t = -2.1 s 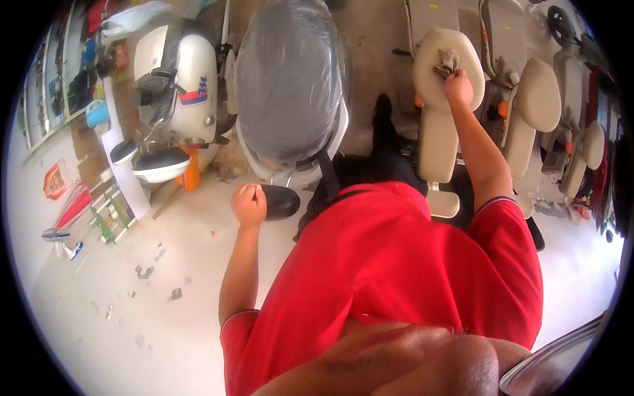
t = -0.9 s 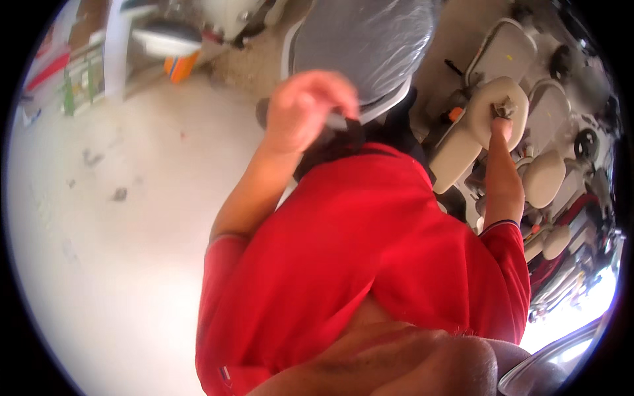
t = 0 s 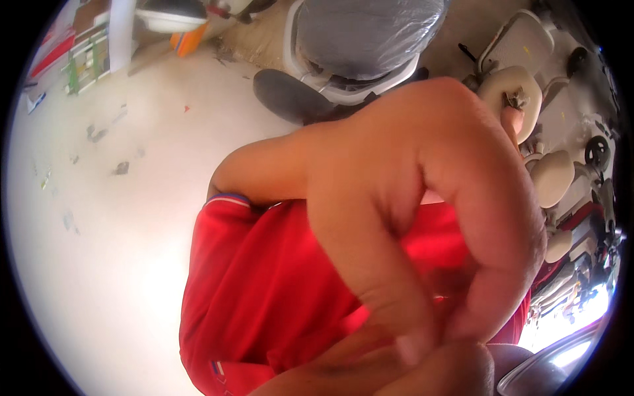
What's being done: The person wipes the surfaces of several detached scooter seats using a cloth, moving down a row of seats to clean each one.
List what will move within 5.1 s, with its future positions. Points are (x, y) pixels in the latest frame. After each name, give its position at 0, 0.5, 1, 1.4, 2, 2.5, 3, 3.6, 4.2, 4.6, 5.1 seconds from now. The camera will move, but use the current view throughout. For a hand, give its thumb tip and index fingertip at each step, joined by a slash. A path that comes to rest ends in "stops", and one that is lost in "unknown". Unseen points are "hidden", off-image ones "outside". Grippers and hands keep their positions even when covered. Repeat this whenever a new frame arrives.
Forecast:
small grey-brown cleaning cloth: (515, 99) (511, 95) (510, 95) (504, 103) (511, 112) (494, 69) (491, 71) (521, 81) (500, 107) (515, 87) (506, 113)
left hand: (408, 355)/(474, 315) (459, 343)/(487, 317) (484, 323)/(494, 306) (476, 42)/(474, 40) (417, 2)/outside stops
right hand: (506, 104)/(512, 108) (505, 105)/(510, 108) (505, 105)/(509, 106) (504, 109)/(509, 111) (502, 112)/(514, 111) (493, 75)/(495, 77) (491, 81)/(495, 77) (524, 87)/(525, 80) (508, 118)/(511, 109) (516, 89)/(522, 90) (507, 121)/(513, 120)

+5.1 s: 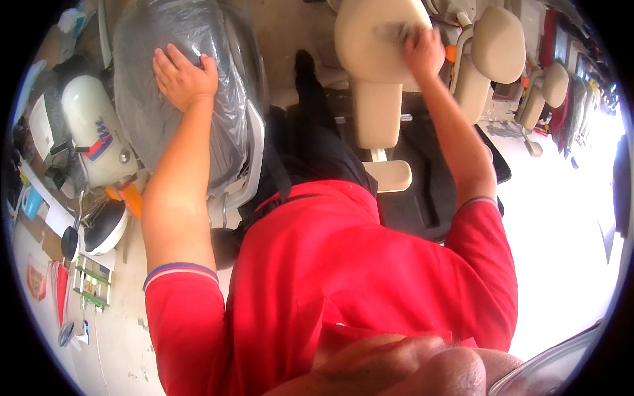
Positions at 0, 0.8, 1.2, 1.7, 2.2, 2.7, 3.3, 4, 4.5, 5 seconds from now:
small grey-brown cleaning cloth: (397, 34) outside (437, 29) (431, 44) (386, 60) (338, 82) (450, 84) (363, 102) (368, 116) (372, 128)
right hand: (406, 40)/(411, 33) outside (428, 15)/(423, 16) (444, 38)/(446, 39) outside (352, 82)/(353, 81) (449, 84)/(446, 85) (370, 97)/(378, 94) (397, 72)/(405, 70) (378, 139)/(378, 136)

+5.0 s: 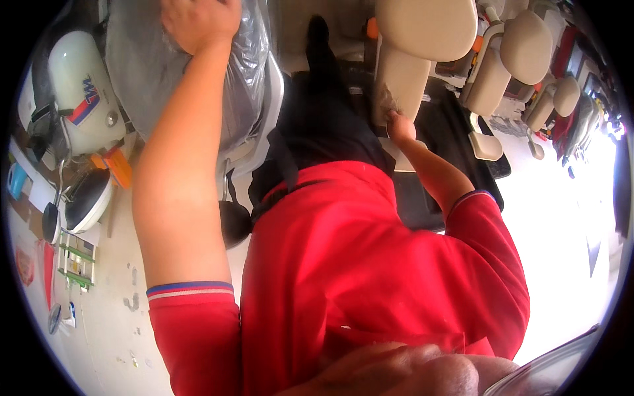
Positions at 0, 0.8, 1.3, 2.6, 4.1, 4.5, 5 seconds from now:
small grey-brown cleaning cloth: (386, 104) hidden hidden (403, 120) (419, 73) (415, 104) (380, 92)
right hand: (392, 117)/(392, 113) (429, 50)/(438, 51) (416, 44)/(433, 41) (404, 122)/(406, 117) (428, 62)/(433, 64) (403, 112)/(406, 115) (379, 102)/(380, 101)

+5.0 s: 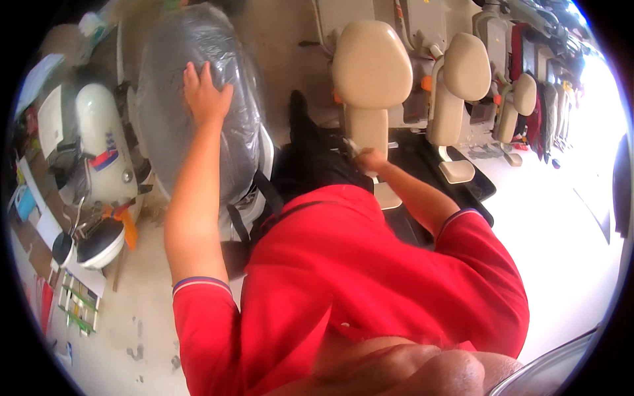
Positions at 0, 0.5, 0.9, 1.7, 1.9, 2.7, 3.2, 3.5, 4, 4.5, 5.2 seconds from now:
small grey-brown cleaning cloth: (352, 148) (351, 124) (370, 127) (363, 137) (369, 145) (366, 130) (352, 79) outside outside (314, 36) (344, 62)
left hand: (213, 88)/(194, 69) (272, 189)/(270, 181) (256, 229)/(270, 214) (262, 202)/(263, 198) (252, 202)/(251, 200) (185, 262)/(186, 245) (193, 255)/(194, 242) (192, 260)/(194, 256) (191, 266)/(193, 262) (190, 264)/(191, 261) (188, 260)/(189, 256)
right hand: (352, 157)/(353, 156) (356, 131)/(358, 124) (368, 128)/(371, 129) (366, 141)/(364, 142) (371, 142)/(370, 143) (373, 132)/(372, 118) (354, 73)/(352, 61) outside outside (322, 38)/(322, 34) (352, 66)/(350, 62)

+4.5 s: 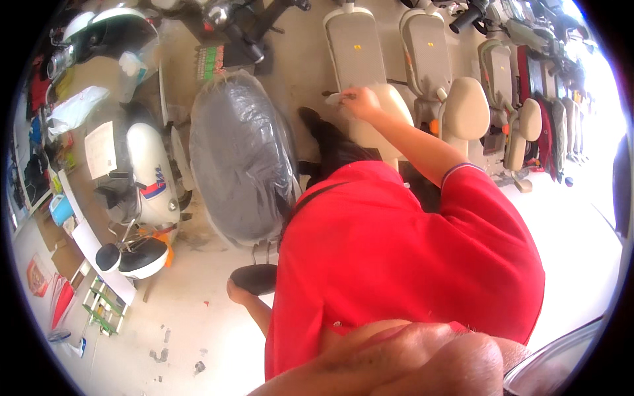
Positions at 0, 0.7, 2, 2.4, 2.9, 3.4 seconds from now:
small grey-brown cleaning cloth: (336, 99) (363, 116) (361, 118) (366, 118) (361, 119) (361, 93)
right hand: (343, 101)/(343, 97) (370, 120)/(368, 116) (368, 125)/(367, 119) (372, 120)/(371, 116) (369, 122)/(367, 119) (370, 96)/(370, 91)

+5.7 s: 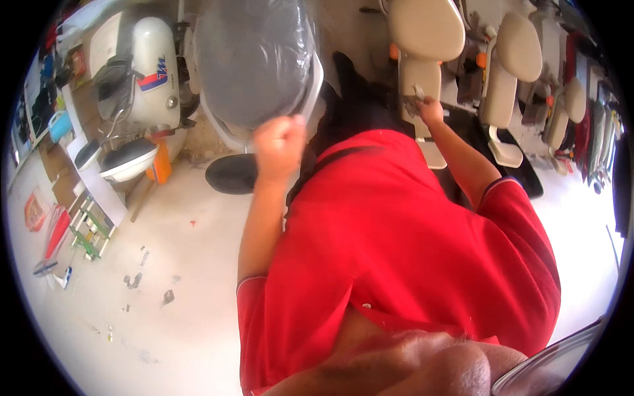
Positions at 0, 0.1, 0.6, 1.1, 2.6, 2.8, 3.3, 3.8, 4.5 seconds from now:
small grey-brown cleaning cloth: (415, 100) (417, 104) (437, 123) (427, 144) (237, 65) (232, 59) outside (222, 50) hidden
left hand: (299, 117)/(284, 138) (267, 122)/(256, 146) (268, 143)/(259, 140) (269, 146)/(261, 149) (245, 156)/(244, 157) (247, 156)/(245, 157) (247, 161)/(245, 161) (255, 164)/(250, 164) (257, 162)/(251, 162)
right hand: (416, 104)/(423, 105) (418, 107)/(424, 107) (440, 133)/(446, 127) (426, 155)/(435, 148) (256, 83)/(250, 71) (246, 70)/(241, 62) outside (220, 36)/(223, 35) (229, 18)/(233, 17)

